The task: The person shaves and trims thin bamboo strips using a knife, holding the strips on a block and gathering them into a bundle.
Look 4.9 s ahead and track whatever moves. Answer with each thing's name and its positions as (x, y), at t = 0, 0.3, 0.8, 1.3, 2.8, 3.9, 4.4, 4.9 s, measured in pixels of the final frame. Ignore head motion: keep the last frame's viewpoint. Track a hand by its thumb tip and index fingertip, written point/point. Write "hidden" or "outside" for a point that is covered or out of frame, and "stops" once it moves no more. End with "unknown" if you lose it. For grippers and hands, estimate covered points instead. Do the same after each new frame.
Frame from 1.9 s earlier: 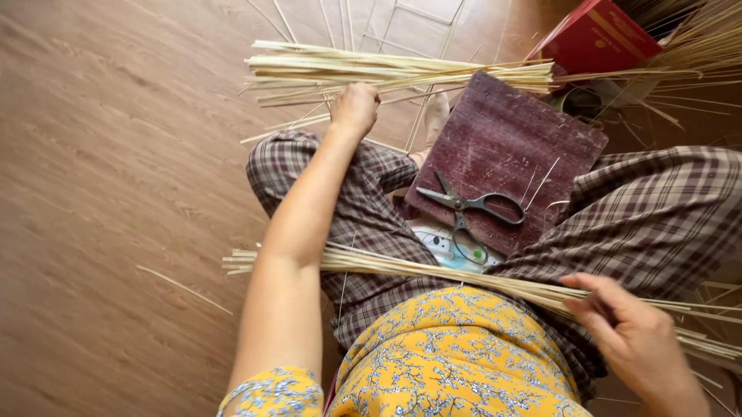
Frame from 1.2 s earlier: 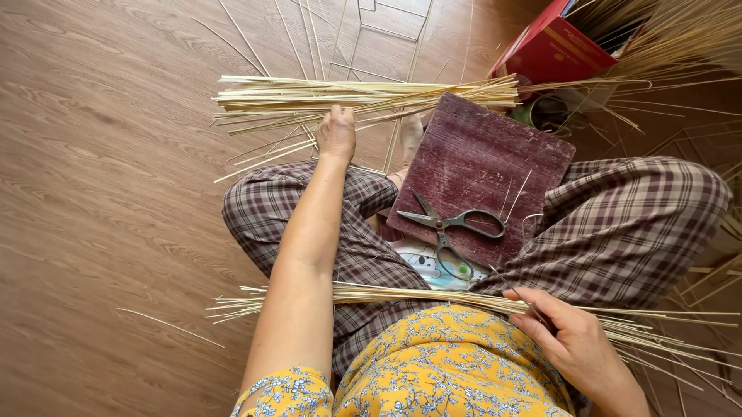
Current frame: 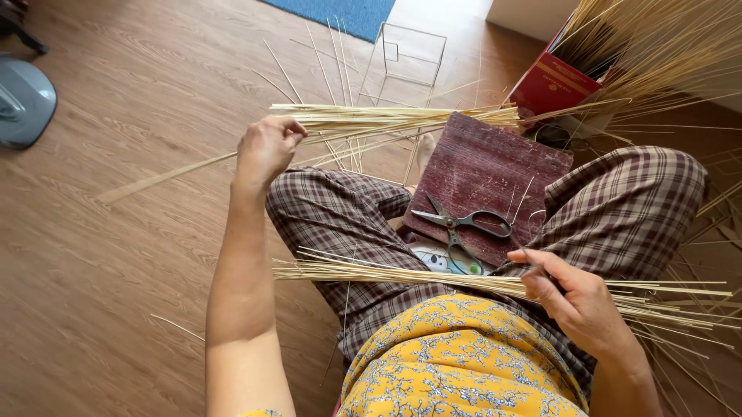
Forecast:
knife with black and red handle: (545, 276) (592, 218) (601, 190) (598, 167) (494, 228) (524, 197) (682, 233) (644, 235)
thin bamboo strip: (284, 140) (482, 145) (527, 169) (541, 157) (519, 79) (208, 46) (586, 100) (567, 125)
left hand: (303, 134)/(304, 133) (363, 152)/(373, 147) (406, 185)/(415, 178) (507, 163)/(515, 154) (534, 94)/(530, 85) (147, 23)/(144, 29) (237, 135)/(237, 133) (360, 238)/(361, 236)
right hand: (529, 278)/(517, 255) (585, 198)/(571, 162) (579, 167)/(556, 158) (575, 142)/(549, 145) (509, 191)/(486, 142) (526, 163)/(498, 154) outside/(738, 207) unknown

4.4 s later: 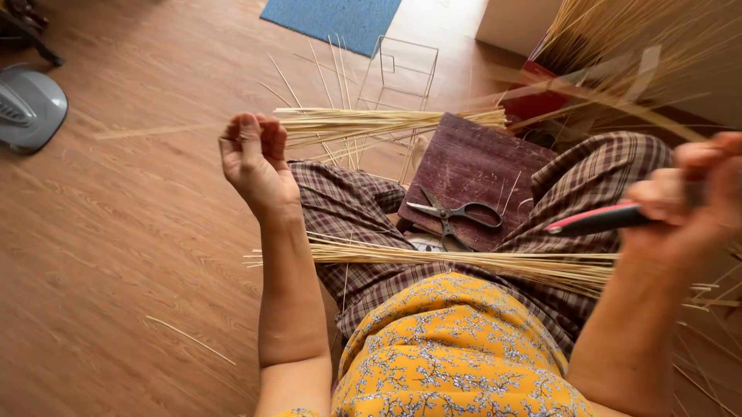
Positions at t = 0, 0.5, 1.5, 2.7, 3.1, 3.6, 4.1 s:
knife with black and red handle: (661, 211) (623, 210) (523, 206) (496, 240) (493, 240) (494, 235) (505, 231)
thin bamboo strip: (568, 90) (549, 110) (491, 171) (476, 180) (476, 176) (478, 179) (477, 172)
left hand: (245, 120)/(245, 120) (359, 224)/(360, 223) (479, 174)/(493, 157) (471, 185)/(480, 166) (470, 185)/(477, 166) (472, 182)/(478, 164) (459, 184)/(472, 166)

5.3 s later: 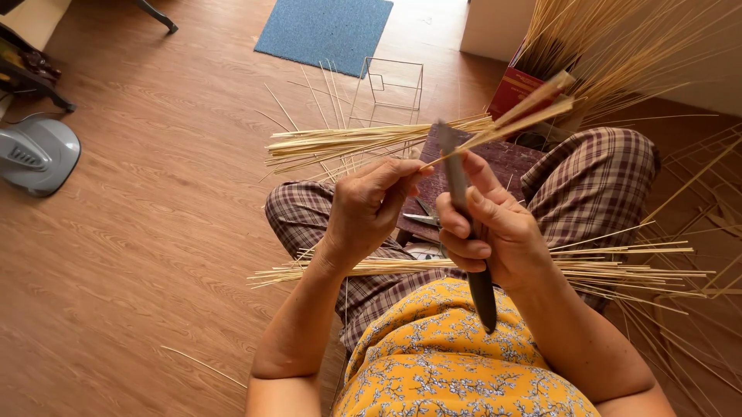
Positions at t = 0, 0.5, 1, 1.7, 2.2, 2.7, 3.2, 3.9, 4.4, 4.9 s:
knife with black and red handle: (467, 224) (455, 221) (404, 249) (412, 238) (457, 207) hidden hidden (559, 222) (557, 244) (611, 224)
thin bamboo strip: (458, 152) (445, 134) (377, 171) (362, 92) (312, 47) (457, 152) (457, 160) (381, 209) hidden hidden
left hand: (415, 180)/(425, 167) (436, 150)/(427, 99) (459, 17)/(453, 21) (235, 1)/(236, 1) outside (233, 105)/(237, 102) (264, 138)/(266, 133) (249, 212)/(256, 207) (384, 203)/(379, 178) (417, 212)/(416, 195)
right hand: (471, 194)/(448, 156) (463, 184)/(440, 147) (379, 209)/(361, 193) (386, 209)/(375, 192) (450, 165)/(427, 173) unknown

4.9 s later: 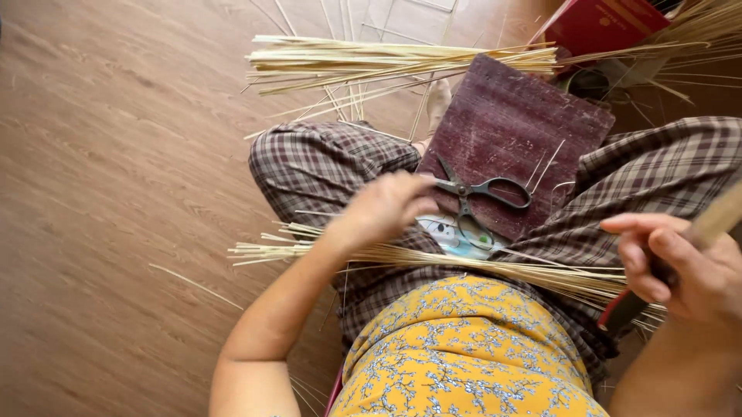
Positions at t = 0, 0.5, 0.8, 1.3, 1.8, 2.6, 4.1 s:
knife with black and red handle: (672, 262) (629, 219) (610, 218) (610, 218) (653, 244) (535, 272) (556, 358)
thin bamboo strip: hidden hidden hidden (369, 86) (516, 161) (538, 252) (535, 288)
left hand: (431, 205)/(431, 180) (371, 91)/(371, 88) (372, 94)/(371, 92) (364, 90)/(364, 92) (404, 157)/(405, 151) (538, 275)/(568, 269) (520, 280)/(549, 279)
right hand: (662, 233)/(615, 223) (619, 195)/(578, 193) (598, 193)/(560, 192) (603, 189)/(561, 187) (644, 229)/(621, 161) (547, 255)/(492, 204) (584, 333)/(566, 267)

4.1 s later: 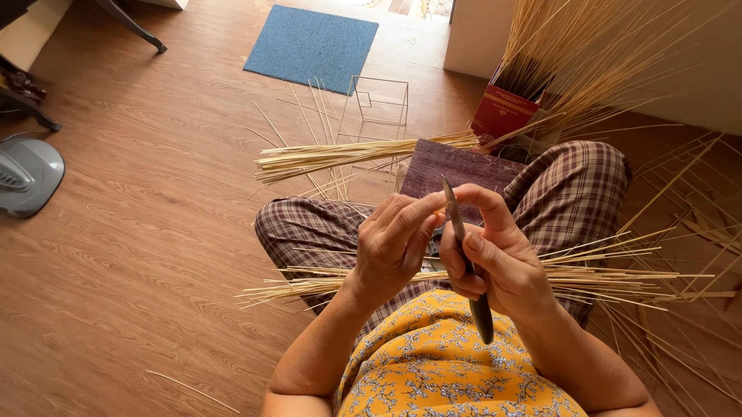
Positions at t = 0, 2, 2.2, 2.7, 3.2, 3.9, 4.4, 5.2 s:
knife with black and red handle: (467, 259) (455, 197) (447, 188) (467, 184) (427, 210) (442, 212) (440, 253) (440, 260)
thin bamboo strip: (442, 211) (181, 127) (187, 148) (167, 177) (225, 150) (311, 203) (394, 205) (404, 213)
left hand: (438, 217)/(441, 193) outside outside (15, 176)/outside (211, 143)/(220, 116) (319, 177)/(313, 153) (396, 210)/(394, 188) (406, 219)/(404, 196)
right hand: (478, 235)/(457, 193) (431, 171)/(429, 156) (417, 176)/(419, 144) (437, 172)/(429, 170) (404, 219)/(399, 213) (443, 187)/(407, 162) (448, 229)/(419, 185) (445, 234)/(420, 196)

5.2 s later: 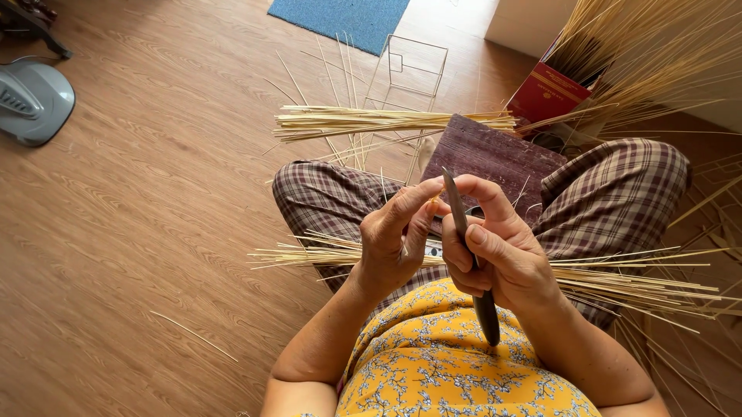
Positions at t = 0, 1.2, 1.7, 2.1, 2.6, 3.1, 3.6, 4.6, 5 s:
knife with black and red handle: (470, 255) (469, 255) (470, 256) (471, 257) (469, 259) (469, 259) (467, 257) (474, 253) (447, 230)
thin bamboo strip: (435, 199) (434, 206) (437, 202) (439, 198) (436, 200) (436, 202) (434, 207) (431, 203) (367, 192)
left hand: (435, 205)/(438, 180) (439, 204)/(442, 181) (437, 209)/(439, 183) (438, 210)/(437, 186) (437, 210)/(433, 186) (438, 210)/(435, 187) (441, 208)/(437, 188) (439, 201)/(437, 187) (353, 188)/(352, 181)
right hand: (480, 227)/(455, 183) (480, 224)/(459, 188) (478, 227)/(456, 185) (481, 227)/(452, 187) (477, 229)/(451, 188) (478, 230)/(452, 189) (477, 227)/(452, 192) (486, 220)/(459, 179) (411, 219)/(395, 201)

